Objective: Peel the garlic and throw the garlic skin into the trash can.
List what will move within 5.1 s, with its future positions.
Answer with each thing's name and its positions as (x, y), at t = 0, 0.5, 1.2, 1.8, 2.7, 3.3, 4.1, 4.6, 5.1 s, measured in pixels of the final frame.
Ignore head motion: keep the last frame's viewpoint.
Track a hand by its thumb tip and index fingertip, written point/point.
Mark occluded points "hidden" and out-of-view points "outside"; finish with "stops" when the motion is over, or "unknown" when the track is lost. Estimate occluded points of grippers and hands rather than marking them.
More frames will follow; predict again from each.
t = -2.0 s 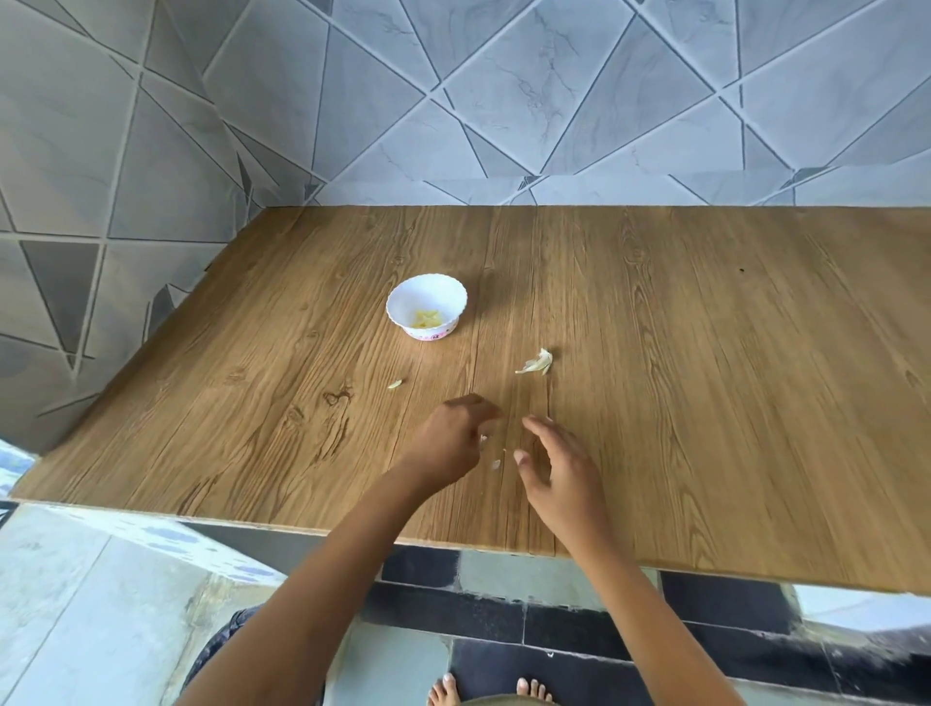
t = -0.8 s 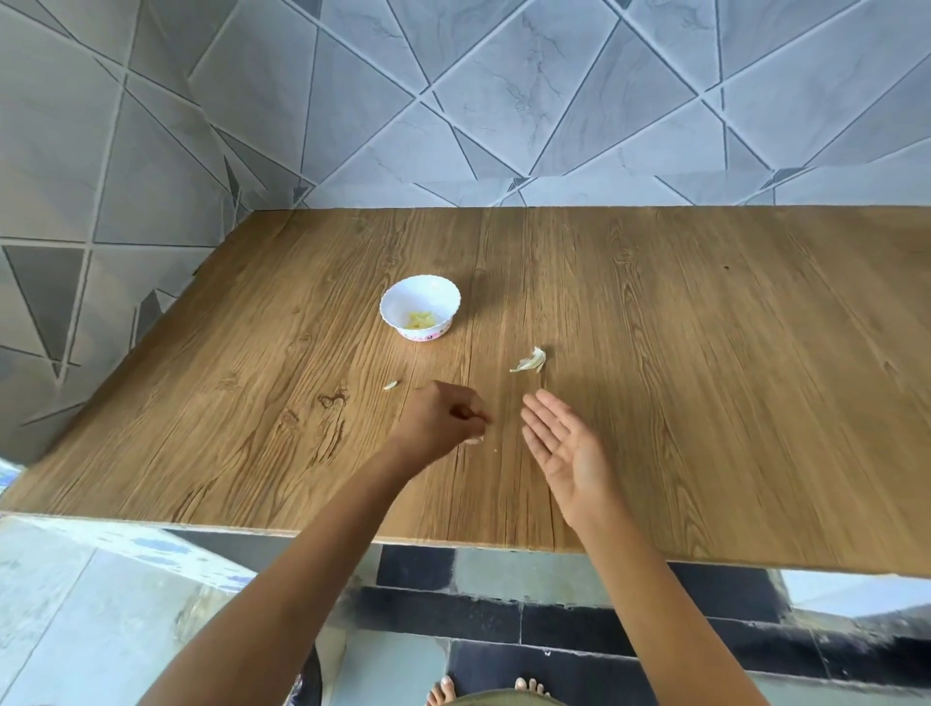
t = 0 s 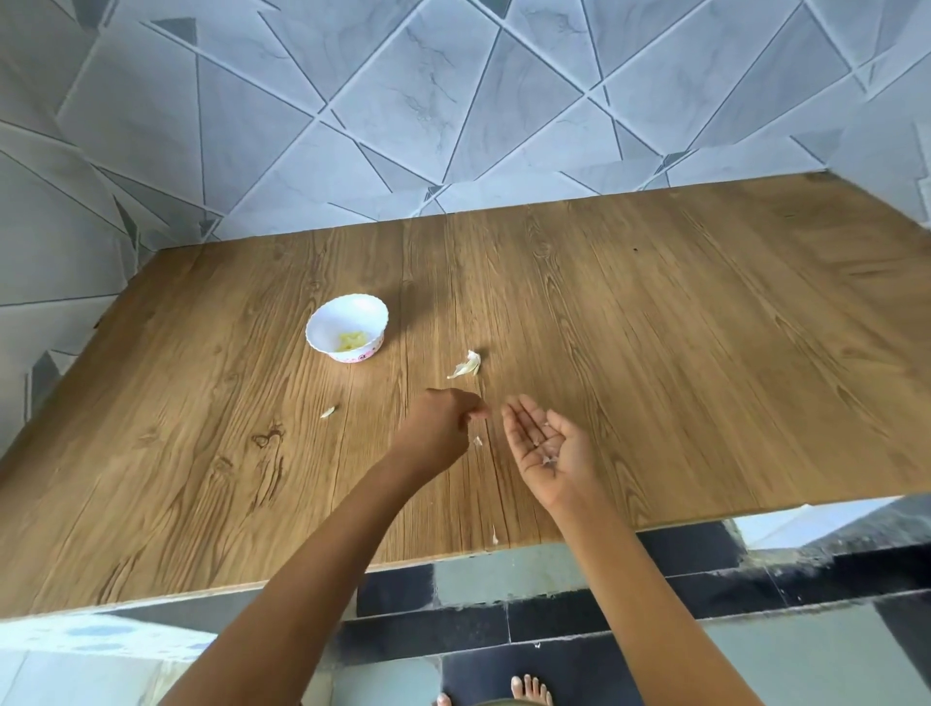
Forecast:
bunch of garlic skin scraps: (548, 457) (552, 460) (566, 471) (582, 481) (567, 486) (521, 471) (499, 458) (510, 457) (511, 455)
left hand: (454, 409)/(484, 405) (475, 429)/(481, 425) (504, 487)/(516, 485) (503, 506)/(505, 510) (499, 528)/(501, 530) (499, 452)/(507, 455) (367, 423)/(396, 416) (389, 433)/(426, 416) (395, 455)/(427, 454)
right hand: (540, 413)/(513, 402) (542, 413)/(515, 403) (555, 422)/(528, 410) (570, 427)/(543, 412) (553, 435)/(526, 421) (508, 426)/(492, 419) (486, 415)/(458, 404) (496, 412)/(469, 401) (495, 413)/(468, 402)

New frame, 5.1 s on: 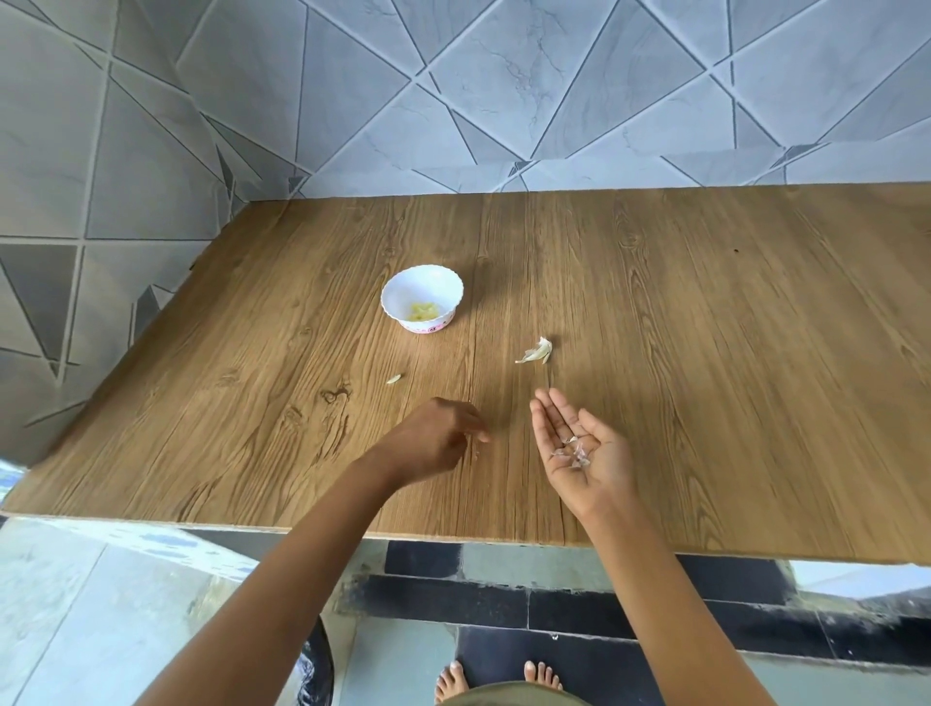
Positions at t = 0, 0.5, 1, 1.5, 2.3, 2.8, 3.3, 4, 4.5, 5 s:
bunch of garlic skin scraps: (576, 453) (562, 446) (542, 444) (484, 448) (112, 681) hidden hidden hidden hidden hidden
left hand: (456, 432)/(488, 437) (483, 431)/(481, 430) (531, 425)/(539, 417) (428, 429)/(454, 415) outside (217, 699)/(215, 674) (232, 685)/(230, 675) (231, 687)/(231, 672) (51, 701)/(30, 686) (296, 452)/(280, 416)
right hand: (566, 407)/(539, 391) (555, 402)/(528, 387) (527, 405)/(528, 402) (472, 406)/(447, 397) (97, 658)/(44, 684) (232, 637)/(234, 652) (246, 630)/(251, 652) (238, 652)/(233, 658) (109, 648)/(107, 613) (383, 426)/(389, 389)

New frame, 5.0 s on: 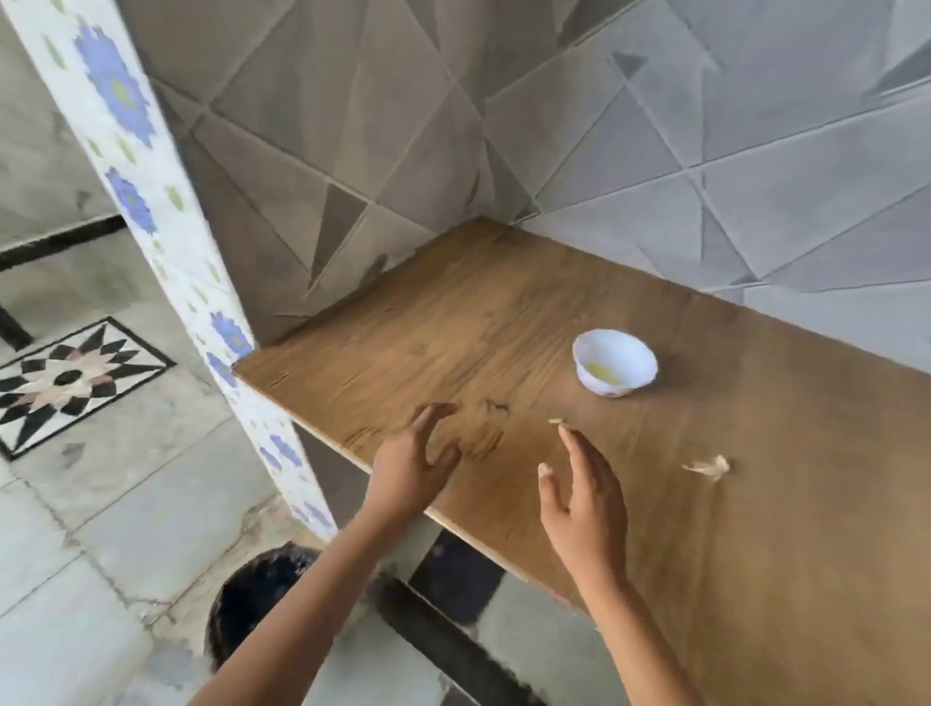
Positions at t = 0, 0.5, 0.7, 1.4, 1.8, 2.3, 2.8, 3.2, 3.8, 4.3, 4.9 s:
small garlic clove: hidden hidden hidden hidden hidden hidden hidden (641, 501) (633, 497) (633, 507) (614, 497)
left hand: (459, 443)/(459, 406) (548, 418)/(556, 421) (579, 371)/(586, 368) (683, 418)/(696, 421) (713, 478)/(716, 476) (634, 483)/(651, 491) (607, 486)/(622, 489) (631, 494)/(639, 493) (629, 495)/(629, 505) (622, 502)/(627, 508) (603, 493)/(608, 501)
right hand: (547, 462)/(559, 430) (637, 490)/(646, 482) (636, 488)/(645, 477) (698, 511)/(708, 495) (741, 522)/(752, 498) (680, 536)/(700, 510) (658, 529)/(675, 509) (640, 513)/(638, 504) (643, 503)/(640, 505) (634, 513)/(634, 510) (632, 523)/(635, 526)

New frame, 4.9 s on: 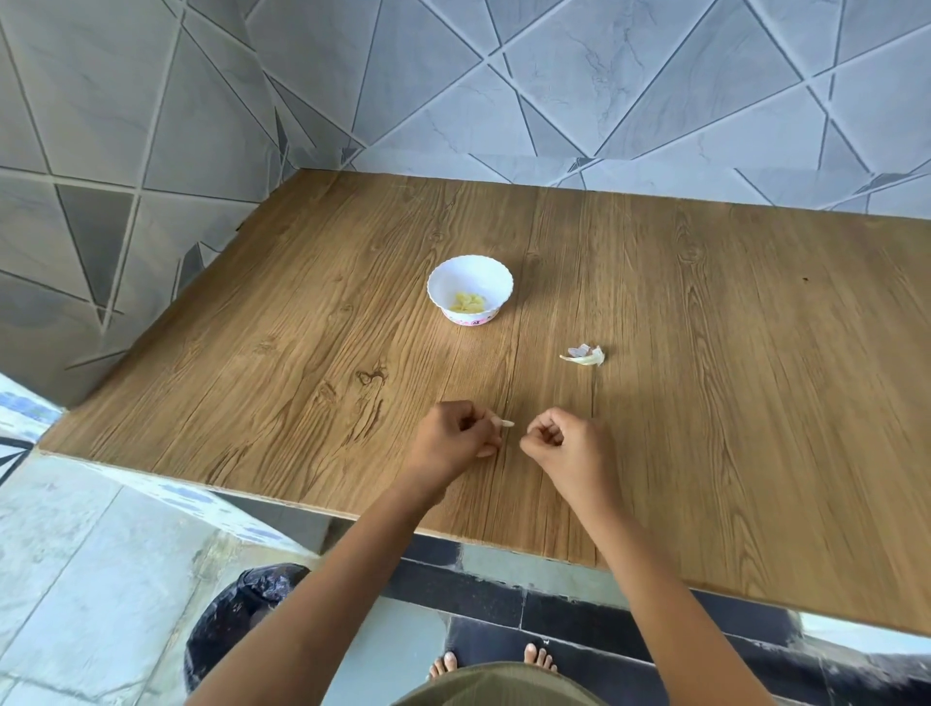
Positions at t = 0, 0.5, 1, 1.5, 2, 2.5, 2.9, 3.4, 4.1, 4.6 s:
small garlic clove: (505, 422) (505, 420) (513, 415) (514, 416) (517, 419) (515, 416) (511, 413) (438, 375) stops
left hand: (494, 423)/(500, 428) (497, 416)/(498, 422) (504, 413)/(512, 421) (498, 418)/(500, 411) (513, 416)/(517, 420) (513, 407)/(511, 428) (499, 409)/(502, 415) (426, 379)/(437, 371) (500, 456)/(513, 456) (557, 430)/(581, 431)
right hand: (528, 439)/(530, 441) (507, 426)/(505, 421) (520, 421)/(514, 417) (523, 426)/(518, 415) (523, 427)/(519, 422) (520, 423)/(514, 421) (525, 419)/(509, 417) (540, 445)/(544, 415) (565, 447)/(562, 413) (571, 401)/(551, 395)

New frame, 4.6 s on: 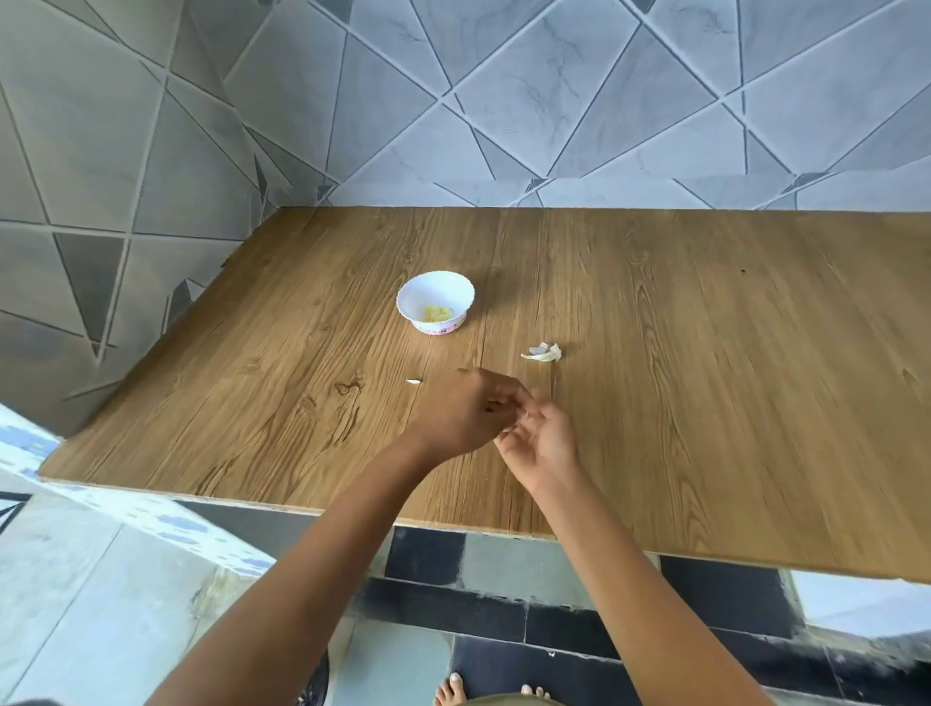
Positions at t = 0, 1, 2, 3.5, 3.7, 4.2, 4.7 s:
bunch of garlic skin scraps: hidden (557, 434) (527, 433) hidden hidden hidden hidden
left hand: (510, 414)/(533, 414) (438, 382)/(470, 381) (473, 394)/(485, 397) (190, 685)/(191, 669) (220, 680)/(224, 662) (237, 646)/(239, 630) (221, 686)/(221, 676)
right hand: (527, 390)/(505, 385) (554, 390)/(523, 378) (523, 391)/(494, 382) (217, 621)/(210, 640) (236, 630)/(238, 648) (233, 628)/(235, 656) (227, 626)/(221, 632)

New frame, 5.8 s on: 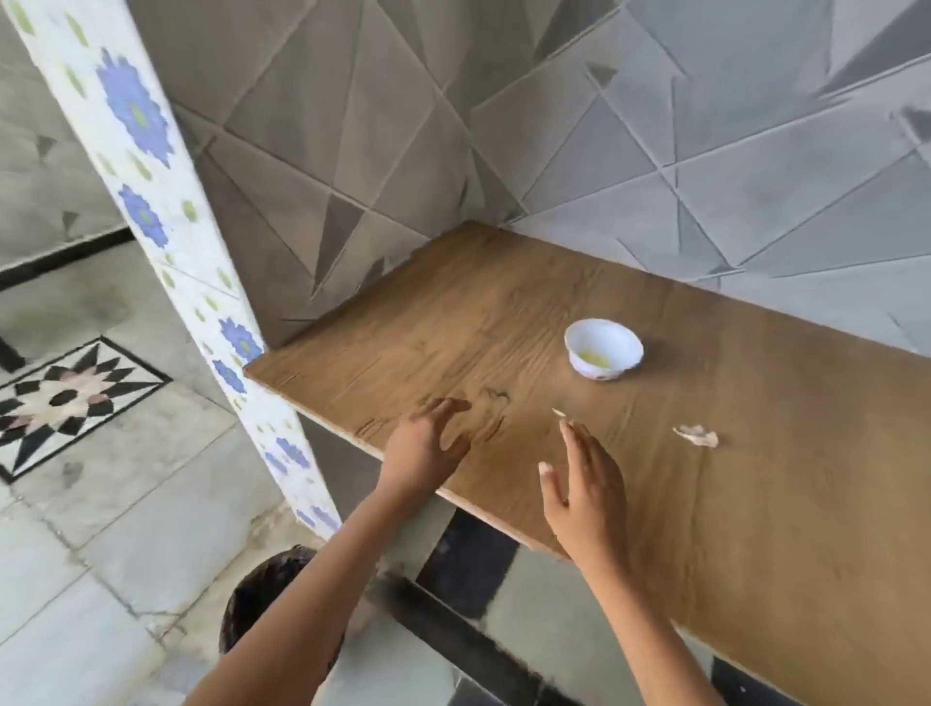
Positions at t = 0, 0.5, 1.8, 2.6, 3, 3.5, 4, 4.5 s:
garlic bulb remnant with stem: (698, 435) (698, 435) (718, 438) (693, 443) (708, 443) stops
small garlic clove: hidden hidden hidden (694, 431) (632, 471) (620, 490) (641, 487) (648, 469)
left hand: (468, 434)/(470, 406) (555, 402)/(556, 405) (715, 440)/(711, 433) (697, 421)/(698, 422) (629, 464)/(632, 462) (616, 486)/(616, 481) (634, 480)/(633, 479) (635, 467)/(646, 461)
right hand: (548, 460)/(563, 430) (645, 480)/(670, 474) (732, 429)/(731, 426) (710, 432)/(717, 426) (665, 489)/(673, 467) (645, 500)/(665, 479) (642, 488)/(638, 487) (654, 471)/(650, 473)

